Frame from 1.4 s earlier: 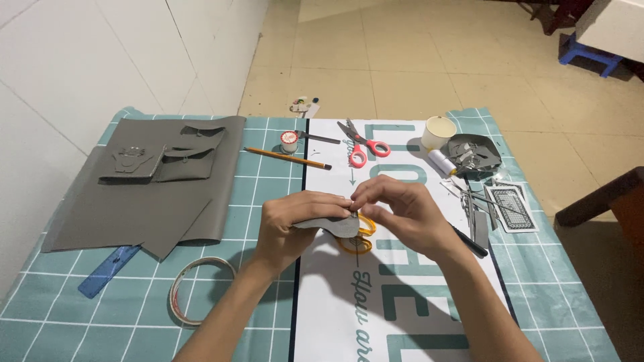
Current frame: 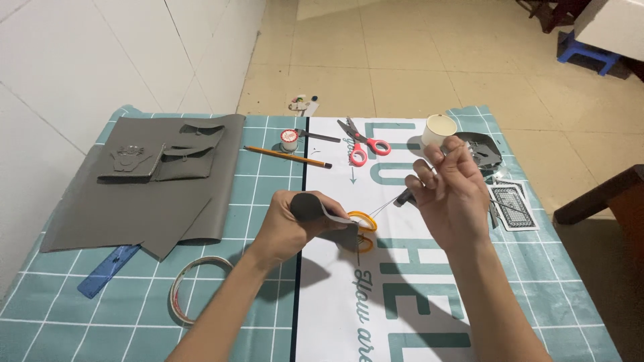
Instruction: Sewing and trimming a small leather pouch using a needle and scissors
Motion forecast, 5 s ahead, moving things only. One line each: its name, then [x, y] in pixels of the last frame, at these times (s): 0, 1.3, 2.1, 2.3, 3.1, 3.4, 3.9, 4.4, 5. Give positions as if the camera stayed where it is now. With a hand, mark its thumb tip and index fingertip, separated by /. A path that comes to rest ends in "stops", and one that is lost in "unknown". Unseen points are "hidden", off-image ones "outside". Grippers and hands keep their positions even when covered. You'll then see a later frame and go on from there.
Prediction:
gray stitched leather pouch: [320, 213] [320, 183] [300, 182] [301, 182] [301, 185] [303, 184] [306, 187] [324, 211] [315, 191]
left hand: [350, 228]/[350, 219] [325, 187]/[325, 185] [325, 181]/[312, 162] [326, 181]/[315, 162] [328, 185]/[315, 165] [330, 186]/[318, 168] [338, 189]/[325, 177] [338, 197]/[344, 187] [346, 193]/[337, 180]
right hand: [455, 148]/[449, 148] [343, 202]/[343, 190] [350, 196]/[346, 190] [351, 198]/[349, 188] [348, 199]/[345, 191] [350, 198]/[346, 189] [353, 198]/[350, 190] [362, 201]/[359, 197] [355, 201]/[351, 200]

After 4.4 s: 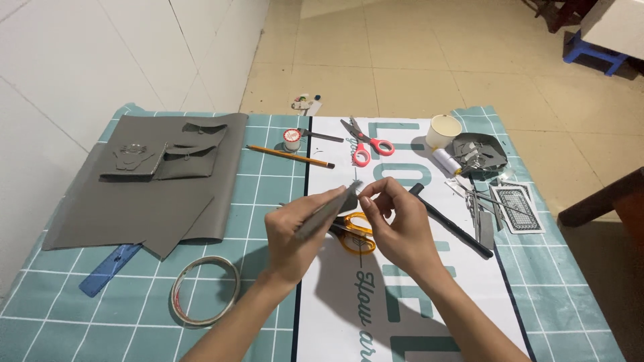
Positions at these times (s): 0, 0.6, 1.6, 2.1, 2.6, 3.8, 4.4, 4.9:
gray stitched leather pouch: [326, 212] [317, 192] [305, 187] [304, 186] [307, 189] [318, 201] stops
sewing needle with thread: [357, 189] hidden hidden hidden [347, 194] hidden [356, 211] [359, 205]
left hand: [341, 198]/[347, 188] [349, 194]/[340, 181] [336, 184]/[322, 175] [333, 184]/[322, 175] [334, 190]/[323, 178] [346, 210]/[334, 191] [341, 207]/[334, 189] [341, 206]/[333, 188]
right hand: [364, 202]/[362, 199] [358, 202]/[354, 201] [355, 190]/[360, 182] [346, 200]/[350, 202] [348, 202]/[351, 202] [391, 184]/[393, 182] [375, 199]/[361, 212] [373, 198]/[365, 201]

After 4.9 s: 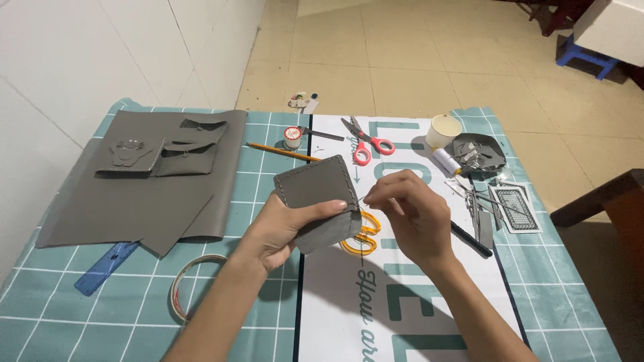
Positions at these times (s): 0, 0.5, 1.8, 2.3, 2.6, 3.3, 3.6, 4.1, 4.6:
sewing needle with thread: [362, 204] [360, 205] [360, 195] [355, 201] [356, 201] [357, 192] [356, 200] [355, 197] [353, 194]
right hand: [376, 197]/[369, 200] [375, 194]/[366, 200] [376, 192]/[368, 196] [373, 194]/[360, 203] [368, 194]/[362, 198] [375, 193]/[362, 203] [367, 196]/[359, 199] [363, 200]/[358, 197] [365, 199]/[357, 193]

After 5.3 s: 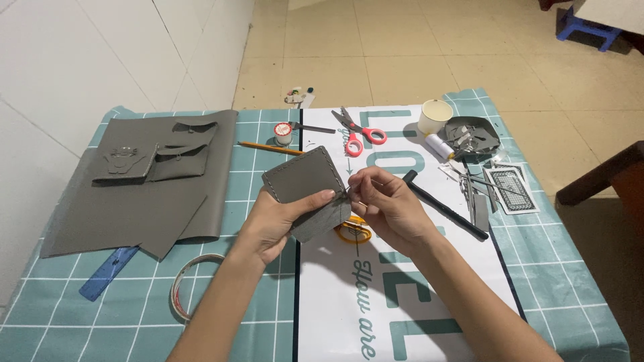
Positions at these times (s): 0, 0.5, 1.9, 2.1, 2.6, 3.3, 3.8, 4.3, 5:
gray stitched leather pouch: [307, 189] [311, 190] [292, 182] [294, 182] [292, 180] [290, 174] [297, 179] [300, 183] [316, 214]
left hand: [333, 193]/[322, 175] [340, 197]/[325, 182] [320, 178]/[306, 168] [323, 181]/[308, 175] [320, 180]/[308, 170] [317, 176]/[303, 164] [328, 181]/[317, 169] [328, 185]/[323, 181] [324, 196]/[341, 198]
right hand: [363, 179]/[352, 180] [391, 159]/[387, 159] [425, 146]/[426, 145] [433, 143]/[438, 139] [437, 133]/[434, 131] [371, 179]/[362, 180] [343, 196]/[340, 191] stops

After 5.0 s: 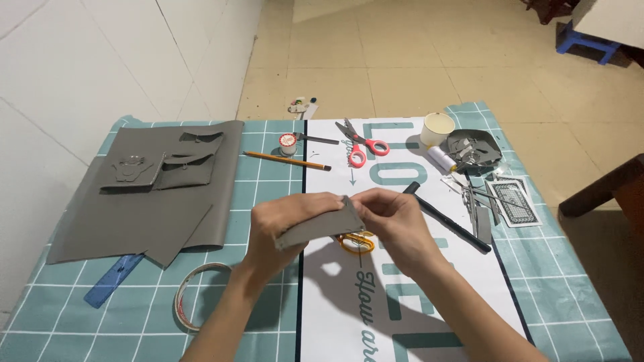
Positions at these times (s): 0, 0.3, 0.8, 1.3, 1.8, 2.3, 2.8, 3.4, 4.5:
gray stitched leather pouch: [320, 224] [326, 237] [335, 244] [310, 208] [314, 201] [328, 212] [316, 200] [316, 203] [308, 197]
sewing needle with thread: hidden hidden [357, 207] [344, 192] hidden hidden hidden hidden [355, 207]
left hand: [329, 207]/[345, 209] [332, 231]/[345, 210] [348, 229]/[357, 216] [334, 202]/[343, 198] [346, 216]/[338, 204] [367, 226]/[358, 213] [342, 208]/[338, 185] [349, 218]/[338, 192] [342, 208]/[328, 185]
right hand: [348, 207]/[342, 203] [349, 209]/[342, 201] [357, 209]/[354, 208] [349, 208]/[349, 210] [356, 203]/[345, 208] [383, 183]/[388, 187] [384, 198]/[374, 205] [392, 181]/[389, 178] [362, 208]/[357, 208]

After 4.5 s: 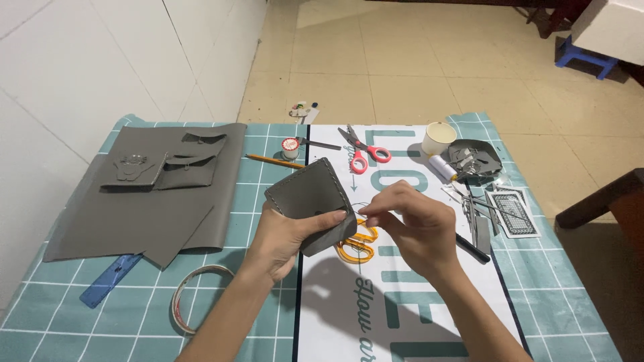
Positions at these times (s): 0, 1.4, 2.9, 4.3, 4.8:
gray stitched leather pouch: [313, 202] [312, 201] [283, 197] stops
sewing needle with thread: [359, 213] [411, 226] [364, 206] stops
orange-handled scissors: [354, 241] [354, 241] [354, 241] [352, 296] [363, 268]
left hand: [347, 214]/[332, 191] [345, 213]/[329, 190] [304, 203]/[280, 191] [302, 197]/[283, 194] [306, 196]/[287, 192]
right hand: [367, 214]/[362, 214] [439, 171]/[448, 168] [376, 192]/[382, 180] [393, 313]/[398, 309] [372, 276]/[358, 308]

